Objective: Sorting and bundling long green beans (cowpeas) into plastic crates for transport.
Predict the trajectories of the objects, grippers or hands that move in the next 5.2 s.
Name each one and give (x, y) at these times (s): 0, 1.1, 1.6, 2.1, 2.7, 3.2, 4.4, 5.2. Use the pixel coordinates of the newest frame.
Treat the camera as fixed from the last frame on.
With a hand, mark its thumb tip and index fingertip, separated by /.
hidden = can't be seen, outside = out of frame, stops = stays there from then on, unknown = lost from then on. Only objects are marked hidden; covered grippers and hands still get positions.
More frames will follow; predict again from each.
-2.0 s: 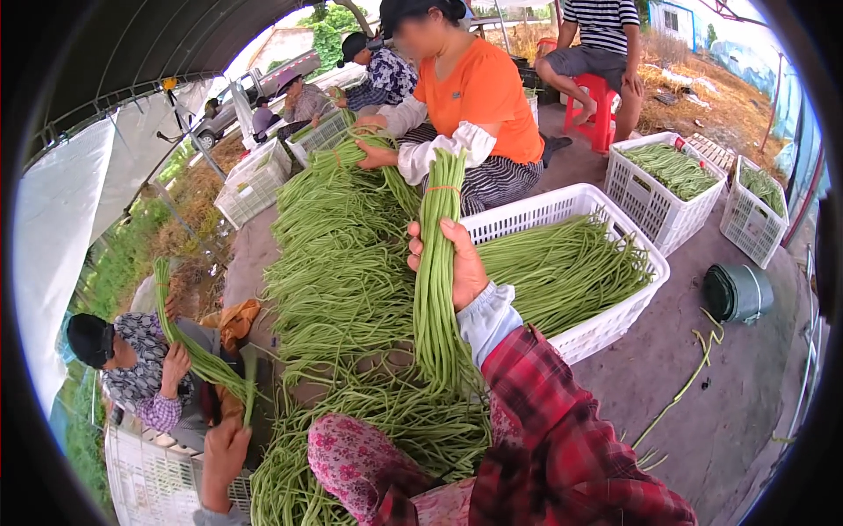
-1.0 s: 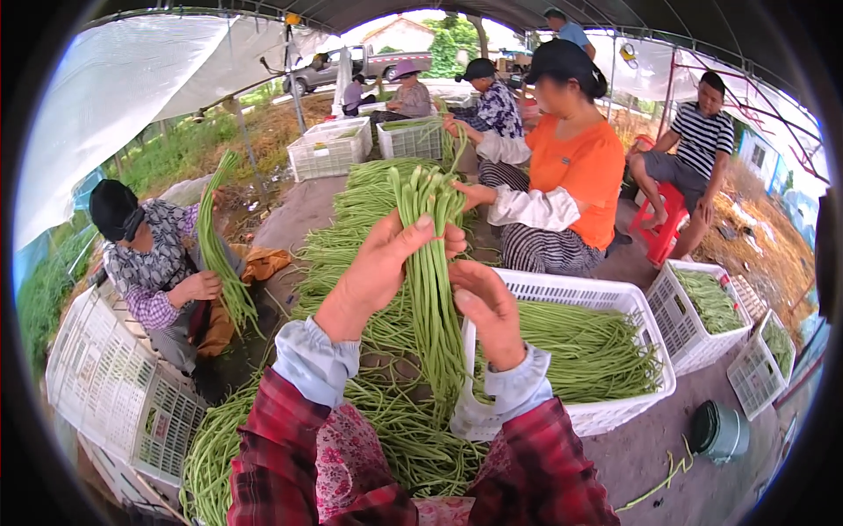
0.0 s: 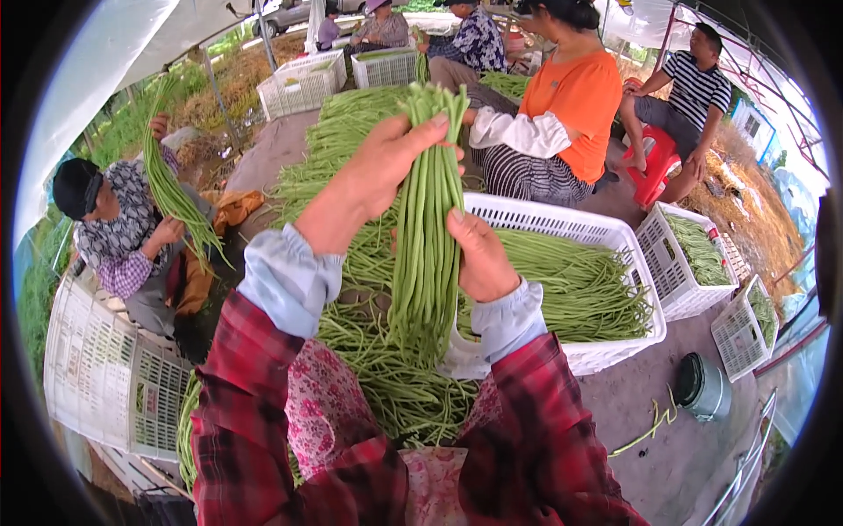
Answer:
banded bundle of long green beans: (428, 226) (483, 253) (500, 242) (496, 242) (495, 244) (499, 242) (480, 263) (530, 279)
left hand: (447, 119)/(454, 123) (425, 281)/(431, 276) (451, 273)/(450, 258) (454, 252)/(449, 251) (430, 279)/(438, 288) (445, 240)/(434, 219) (446, 283)/(448, 273) (412, 300)/(411, 296)
right hand: (452, 209)/(420, 214) (561, 194)/(540, 187) (564, 197)/(539, 187) (551, 198)/(532, 190) (566, 198)/(545, 189) (558, 198)/(530, 178) (566, 196)/(551, 191) (631, 228)/(624, 228)

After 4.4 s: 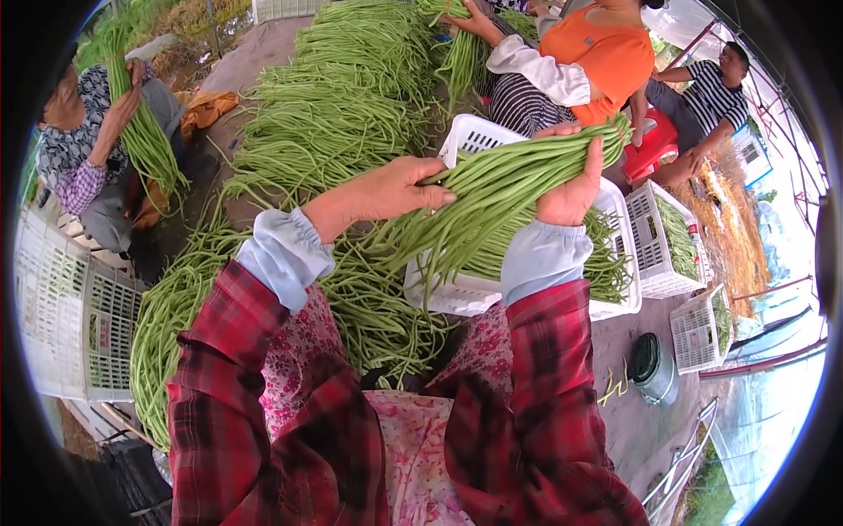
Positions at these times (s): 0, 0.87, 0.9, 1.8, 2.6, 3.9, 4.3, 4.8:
banded bundle of long green beans: (494, 187) (526, 218) (526, 218) (523, 205) (533, 205) (537, 224) (560, 226) (578, 223)
left hand: (453, 202)/(452, 191) (398, 218)/(396, 213) (404, 222)/(402, 218) (456, 224)/(443, 227) (366, 213)/(360, 214) (387, 210)/(383, 212) (400, 240)/(402, 230) (487, 211)/(488, 194)
right hand: (599, 141)/(584, 131) (641, 194)/(634, 193) (641, 194)/(634, 193) (628, 185)/(619, 180) (646, 175)/(634, 168) (661, 194)/(650, 177) (664, 200)/(651, 179) (666, 211)/(657, 179)

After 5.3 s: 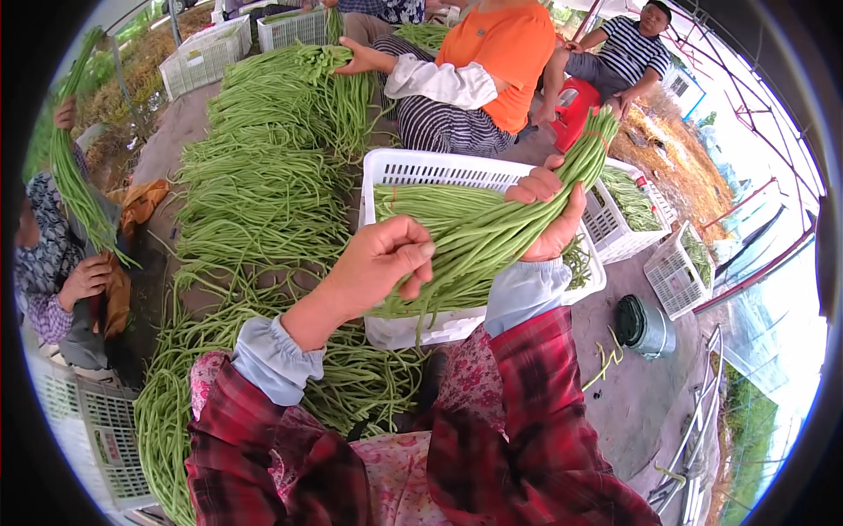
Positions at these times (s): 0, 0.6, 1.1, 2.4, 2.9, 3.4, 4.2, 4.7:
banded bundle of long green beans: (503, 230) (487, 232) (487, 226) (389, 162) (364, 233) (440, 115) (479, 272) (476, 310)
left hand: (426, 249)/(426, 254) (378, 270)/(383, 268) (364, 296)/(354, 292) outside outside unknown
right hand: (584, 189)/(564, 161) (571, 184)/(555, 164) (558, 182)/(537, 159) (367, 327)/(332, 277) (425, 427)/(321, 399) (501, 200)/(495, 170) (550, 279)/(536, 250) (537, 309)/(524, 278)

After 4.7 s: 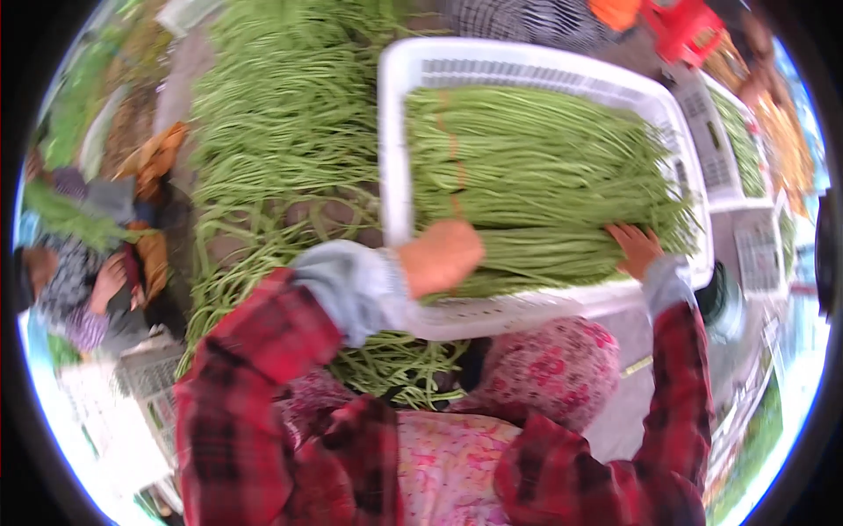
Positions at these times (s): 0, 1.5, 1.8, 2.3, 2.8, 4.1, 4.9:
banded bundle of long green beans: hidden (273, 191) (273, 194) (279, 193) (285, 183) (149, 268) (192, 147)
left hand: (462, 262)/(460, 256) (222, 215)/(220, 214) (232, 226)/(223, 220) (243, 227)/(234, 224) (252, 244)/(243, 236) (80, 308)/(65, 282) (165, 337)/(155, 328)
right hand: (620, 269)/(611, 225) (387, 229)/(377, 226) (390, 229)/(380, 224) (388, 228)/(380, 223) (399, 221)/(395, 216) (137, 311)/(94, 232) unknown

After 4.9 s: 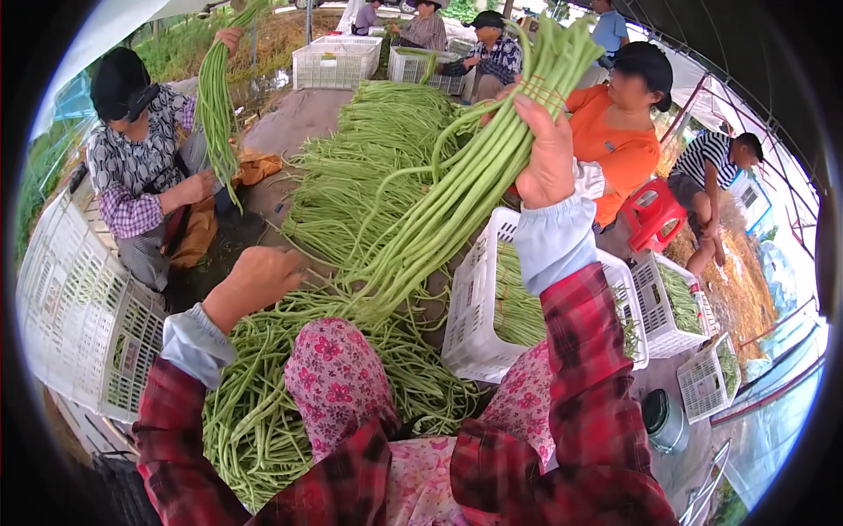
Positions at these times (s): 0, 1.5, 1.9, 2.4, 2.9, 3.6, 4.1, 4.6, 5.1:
banded bundle of long green beans: (461, 197) (534, 233) (531, 236) (527, 247) (530, 258) (533, 254) (528, 259) (526, 253) (522, 255)
single pale long green bean: hidden hidden hidden (507, 292) (457, 224) (482, 238) (477, 248) (492, 236) (518, 246)
left hand: (299, 281)/(290, 269) (535, 254)/(528, 242) (543, 245)/(535, 248) (485, 297)/(471, 298) (482, 241)/(487, 259) (510, 254)/(514, 254) (499, 266)/(504, 261) (521, 264)/(516, 275) (530, 263)/(521, 279)
right hand: (524, 99)/(519, 83) (593, 211)/(566, 199) (590, 212)/(562, 200) (610, 225)/(589, 211) (617, 230)/(604, 206) (610, 230)/(592, 206) (611, 231)/(592, 207) (600, 222)/(578, 206) (600, 219)/(580, 208)

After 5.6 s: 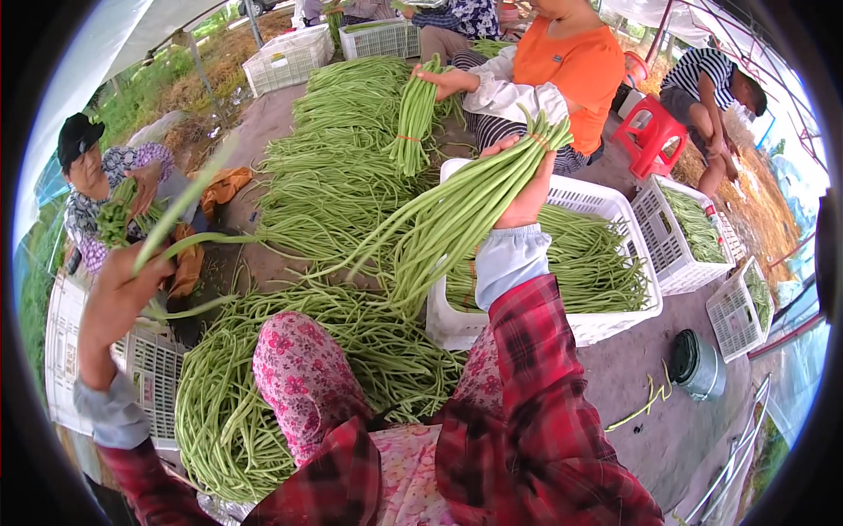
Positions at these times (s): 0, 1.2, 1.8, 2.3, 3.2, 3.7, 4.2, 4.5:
banded bundle of long green beans: (464, 210) (457, 189) (452, 197) (467, 200) (426, 206) (419, 208) (409, 215) (409, 217)
single long green bean: hidden hidden (430, 213) (242, 241) hidden hidden hidden hidden
left hand: (160, 273)/(160, 275) (434, 242)/(420, 232) (416, 231)/(417, 238) (205, 262)/(208, 261) (441, 162)/(428, 127) (317, 143)/(326, 153) (377, 193)/(375, 166) (399, 180)/(392, 158)
right hand: (551, 151)/(527, 140) (512, 140)/(472, 131) (508, 143)/(470, 136) (538, 145)/(508, 134) (453, 167)/(411, 170) (444, 173)/(394, 174) (432, 180)/(386, 187) (431, 185)/(388, 196)

